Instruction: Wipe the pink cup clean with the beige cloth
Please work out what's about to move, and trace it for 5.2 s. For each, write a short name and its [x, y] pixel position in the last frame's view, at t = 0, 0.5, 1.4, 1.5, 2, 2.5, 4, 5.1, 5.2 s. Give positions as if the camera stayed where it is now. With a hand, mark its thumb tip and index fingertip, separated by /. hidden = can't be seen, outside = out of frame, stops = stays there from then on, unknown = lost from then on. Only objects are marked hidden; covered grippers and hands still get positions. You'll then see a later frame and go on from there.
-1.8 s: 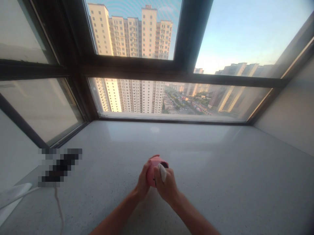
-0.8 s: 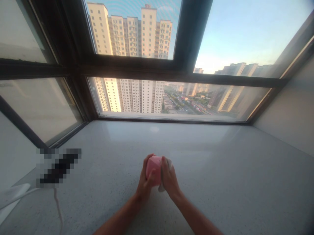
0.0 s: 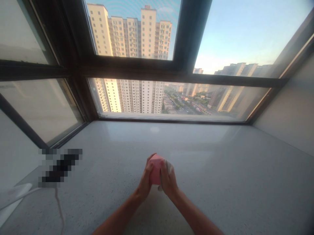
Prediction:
left hand: [152, 165]/[154, 155] [153, 170]/[152, 155] [159, 178]/[155, 159] [153, 171]/[154, 157] [147, 164]/[155, 155] [151, 168]/[154, 157] [156, 172]/[155, 157] [151, 165]/[155, 157] [157, 175]/[154, 158]
right hand: [163, 158]/[160, 168] [163, 157]/[160, 167] [167, 157]/[160, 166] [163, 159]/[158, 169] [157, 165]/[157, 177] [159, 163]/[158, 175] [166, 159]/[160, 168] [160, 165]/[160, 177] unknown

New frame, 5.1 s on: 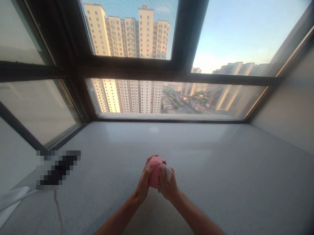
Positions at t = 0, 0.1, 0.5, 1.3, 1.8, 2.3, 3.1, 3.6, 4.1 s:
pink cup: [156, 172] [157, 173] [156, 172] [158, 169] [161, 175] [162, 175] [161, 174] stops
beige cloth: [166, 173] [166, 173] [168, 172] [167, 172] [171, 179] [174, 177] [172, 178] [172, 179] hidden
left hand: [150, 165]/[154, 157] [156, 175]/[153, 158] [156, 177]/[152, 158] [155, 171]/[153, 155] [165, 194]/[163, 162] [151, 187]/[166, 169] [159, 186]/[162, 162] [162, 187]/[160, 159] [163, 187]/[157, 158]

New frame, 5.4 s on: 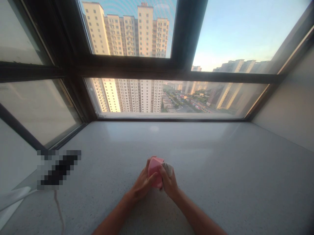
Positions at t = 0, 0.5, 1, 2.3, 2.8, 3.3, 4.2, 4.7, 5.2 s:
beige cloth: [167, 171] [173, 178] [173, 179] [167, 174] [165, 169] [158, 176] [161, 173] [166, 176] [165, 174]
left hand: [158, 173]/[159, 159] [166, 193]/[158, 158] [163, 188]/[160, 160] [161, 176]/[156, 159] [152, 166]/[156, 163] [149, 160]/[157, 165] [147, 161]/[156, 155] [158, 186]/[154, 153] [162, 184]/[156, 157]
right hand: [160, 166]/[160, 174] [163, 156]/[157, 163] [164, 156]/[158, 163] [164, 157]/[158, 162] [155, 165]/[155, 170] [145, 185]/[152, 183] [145, 177]/[150, 173] [159, 161]/[154, 162] unknown

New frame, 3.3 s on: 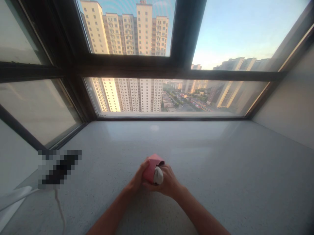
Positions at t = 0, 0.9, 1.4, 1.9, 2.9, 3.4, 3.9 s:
beige cloth: [158, 175] [162, 172] [166, 175] [165, 172] [162, 168] [156, 175] [155, 177]
left hand: [149, 159]/[157, 163] [147, 160]/[156, 154] [159, 185]/[154, 152] [162, 183]/[156, 156] [150, 162]/[156, 156] [147, 159]/[156, 157] [146, 160]/[156, 157]
right hand: [145, 183]/[152, 182] [145, 175]/[150, 172] [159, 159]/[154, 160] unknown

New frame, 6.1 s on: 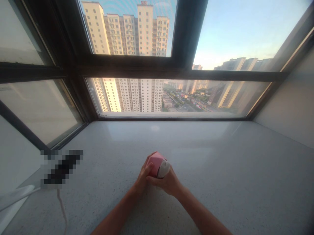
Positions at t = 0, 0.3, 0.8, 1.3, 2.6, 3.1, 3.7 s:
beige cloth: [163, 170] [159, 173] [156, 177] [161, 172] [165, 170] [160, 177] [158, 176]
right hand: [147, 179]/[154, 174] [147, 182]/[156, 182] [150, 181]/[153, 184] [147, 179]/[153, 179] [152, 175]/[155, 169] [151, 184]/[157, 184] [145, 185]/[157, 185]

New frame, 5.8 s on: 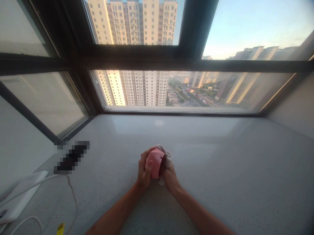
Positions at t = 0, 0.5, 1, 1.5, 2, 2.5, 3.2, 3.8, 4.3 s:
pink cup: hidden [163, 159] [162, 159] [159, 161] [157, 162] [157, 162] [158, 161] [160, 159] [160, 159]
beige cloth: [165, 159] [173, 152] [170, 152] [165, 155] [161, 157] [159, 159] [163, 156] [167, 152] [166, 153]
right hand: [157, 160]/[156, 153] [170, 160]/[171, 146] [167, 159]/[168, 145] [164, 162]/[164, 147] [164, 160]/[164, 146] [159, 164]/[157, 151] [162, 161]/[160, 148] [166, 157]/[164, 145] [166, 156]/[163, 144]

